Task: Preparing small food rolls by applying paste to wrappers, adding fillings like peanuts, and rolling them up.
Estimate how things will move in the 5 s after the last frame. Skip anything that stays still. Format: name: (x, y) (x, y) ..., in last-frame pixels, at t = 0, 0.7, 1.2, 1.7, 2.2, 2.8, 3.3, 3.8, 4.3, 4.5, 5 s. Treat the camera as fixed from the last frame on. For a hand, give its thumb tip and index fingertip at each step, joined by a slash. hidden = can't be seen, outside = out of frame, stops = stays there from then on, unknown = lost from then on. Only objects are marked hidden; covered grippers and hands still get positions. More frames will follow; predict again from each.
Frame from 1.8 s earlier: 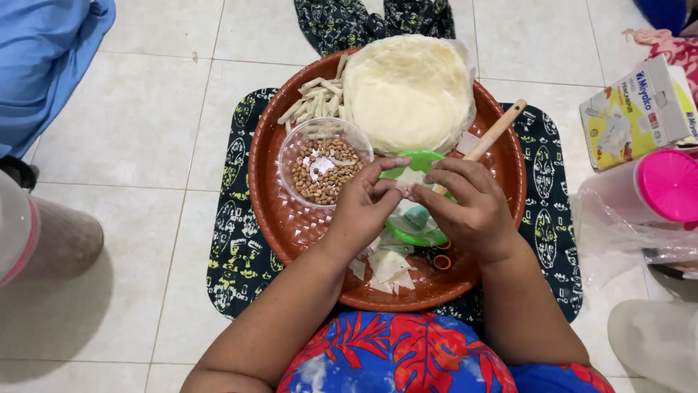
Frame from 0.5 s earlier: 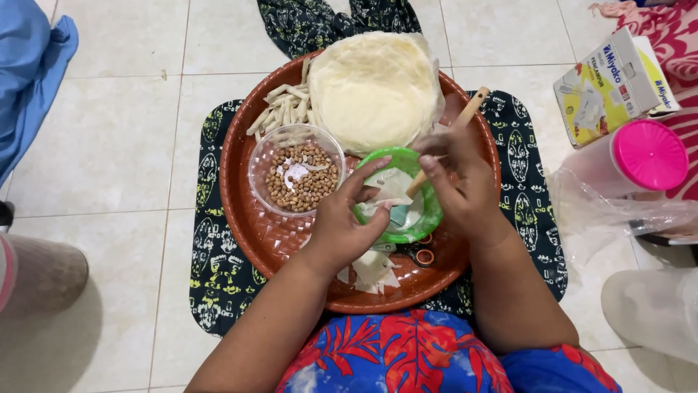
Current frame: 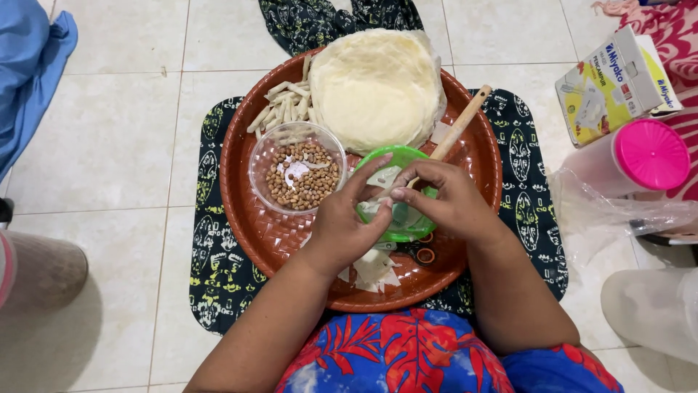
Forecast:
wooden-handled teal pastry brush: (440, 153) (440, 153) (440, 153) (440, 153) (440, 153) (505, 167) (530, 170) (509, 180) (510, 183) (500, 185) (492, 185)
small rolled pastry wrapper: (384, 196) (381, 186) (389, 178) (375, 176) (374, 175) (373, 179) (382, 187) stops
left hand: (382, 206)/(387, 157) (392, 200)/(381, 157) (392, 191)/(385, 181) (381, 186)/(373, 181) (380, 185)/(369, 184) (374, 189)/(369, 181) (381, 197)/(377, 196) stops
right hand: (395, 198)/(396, 193) (396, 191)/(400, 185) (396, 189)/(400, 181) (454, 141)/(540, 91) (450, 130)/(465, 97) (545, 155)/(562, 138) (566, 165)/(596, 149) (527, 177)/(553, 162) (521, 182)/(551, 165) (505, 184)/(536, 168) (501, 181)/(525, 171)

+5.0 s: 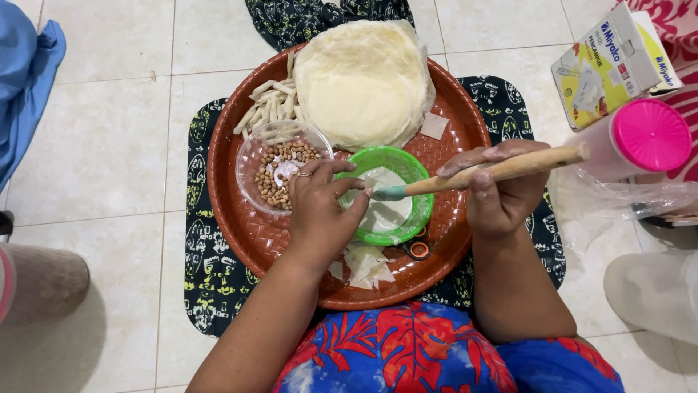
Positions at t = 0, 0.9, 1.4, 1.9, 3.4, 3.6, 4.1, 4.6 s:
wooden-handled teal pastry brush: (471, 177) (499, 173) (475, 167) (456, 156) (417, 145) stops
right hand: (480, 171)/(503, 160) (521, 169)/(550, 151) (490, 157)/(502, 147) (477, 137)/(487, 120) (472, 101)/(520, 73) (456, 130)/(454, 113) (383, 184)/(375, 173) (375, 185)/(373, 179)

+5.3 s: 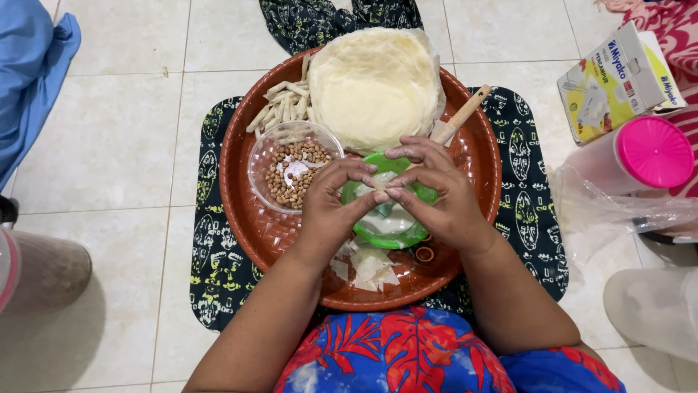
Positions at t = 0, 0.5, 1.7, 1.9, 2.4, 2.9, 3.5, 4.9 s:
small rolled pastry wrapper: (382, 186) (382, 192) (379, 189) (374, 191) (336, 176) (278, 101) (263, 84) hidden
left hand: (388, 196)/(371, 188) (392, 201)/(372, 183) (386, 196)/(371, 176) (384, 194)/(370, 175) (342, 180)/(324, 164) (271, 107)/(263, 92) (264, 98)/(266, 84) (356, 271)/(361, 255)
right hand: (388, 191)/(385, 186) (387, 198)/(383, 193) (386, 194)/(390, 189) (384, 194)/(391, 185) (397, 177)/(402, 149) (399, 179)/(402, 157) (401, 184)/(402, 160) (397, 185)/(394, 164)

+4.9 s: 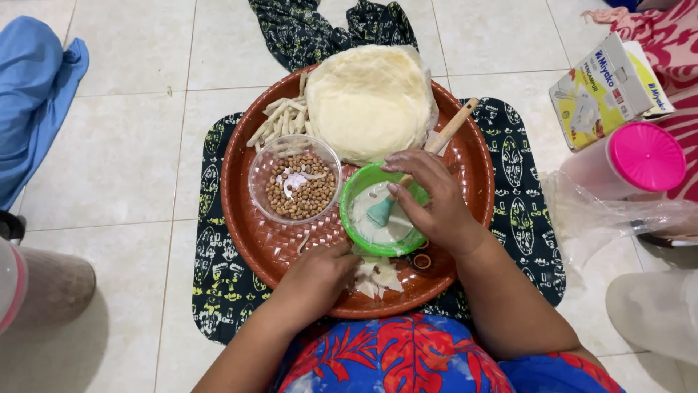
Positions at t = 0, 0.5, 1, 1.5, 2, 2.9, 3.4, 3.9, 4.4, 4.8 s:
small square pastry wrapper: (358, 265) (355, 261) (365, 231) (373, 192) (379, 204) (290, 180) (291, 181) (302, 185) (307, 186) (307, 186)
left hand: (352, 275)/(358, 260) (341, 270)/(349, 263) (365, 238)/(367, 228) (361, 196)/(360, 195) (373, 209)/(370, 204) (279, 181)/(277, 186) (279, 182)/(277, 183) (290, 186)/(287, 187) (295, 187)/(295, 187) (295, 187)/(296, 186)
right hand: (390, 191)/(386, 170) (389, 186)/(386, 169) (389, 186)/(385, 169) (396, 194)/(387, 173) (393, 195)/(385, 174) (385, 192)/(397, 206) (392, 180)/(390, 185) (388, 189)/(394, 197) (400, 178)/(400, 183) (406, 183)/(404, 196)

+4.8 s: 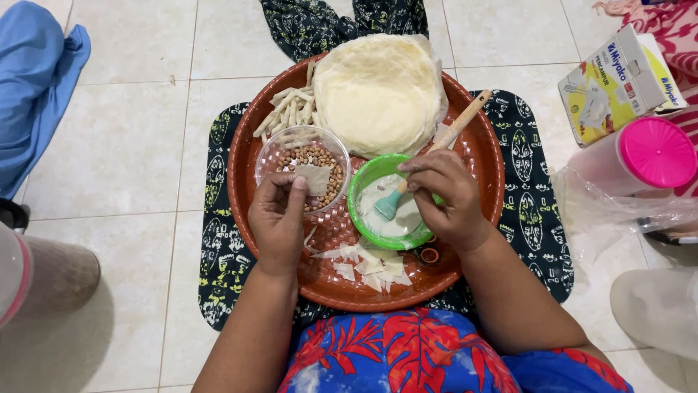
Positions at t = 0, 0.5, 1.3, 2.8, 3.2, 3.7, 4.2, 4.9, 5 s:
right hand: (412, 177)/(411, 191) (423, 183)/(408, 177) (417, 186)/(405, 168) (425, 175)/(412, 159) (423, 175)/(409, 160) (424, 174)/(408, 161) (424, 176)/(410, 163) (424, 176)/(405, 171) (423, 175)/(405, 172)

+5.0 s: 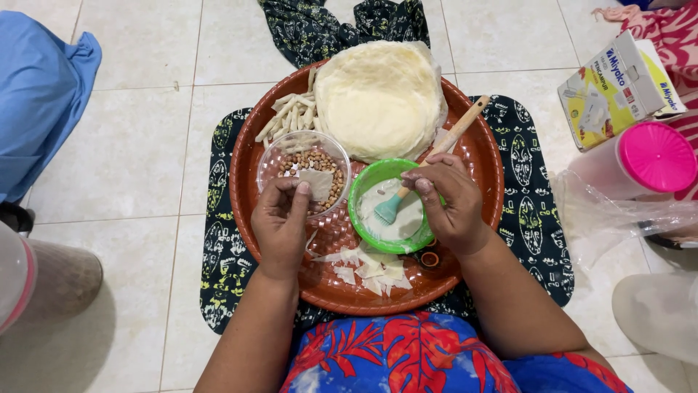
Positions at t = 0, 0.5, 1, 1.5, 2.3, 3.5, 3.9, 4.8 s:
small square pastry wrapper: (315, 184) (315, 186) (316, 187) (315, 185) (275, 171) (261, 173) (270, 171) (371, 192)
left hand: (304, 186)/(304, 185) (305, 186)/(304, 185) (306, 186)/(304, 187) (304, 186)/(304, 187) (262, 180)/(266, 177) (248, 184)/(251, 177) (256, 180)/(262, 174) (352, 199)/(355, 182)
right hand: (422, 179)/(405, 175) (419, 179)/(402, 177) (411, 181)/(401, 183) (397, 187)/(405, 187) (399, 181)/(404, 180) (282, 164)/(278, 174) (297, 158)/(297, 166) (377, 203)/(377, 202)

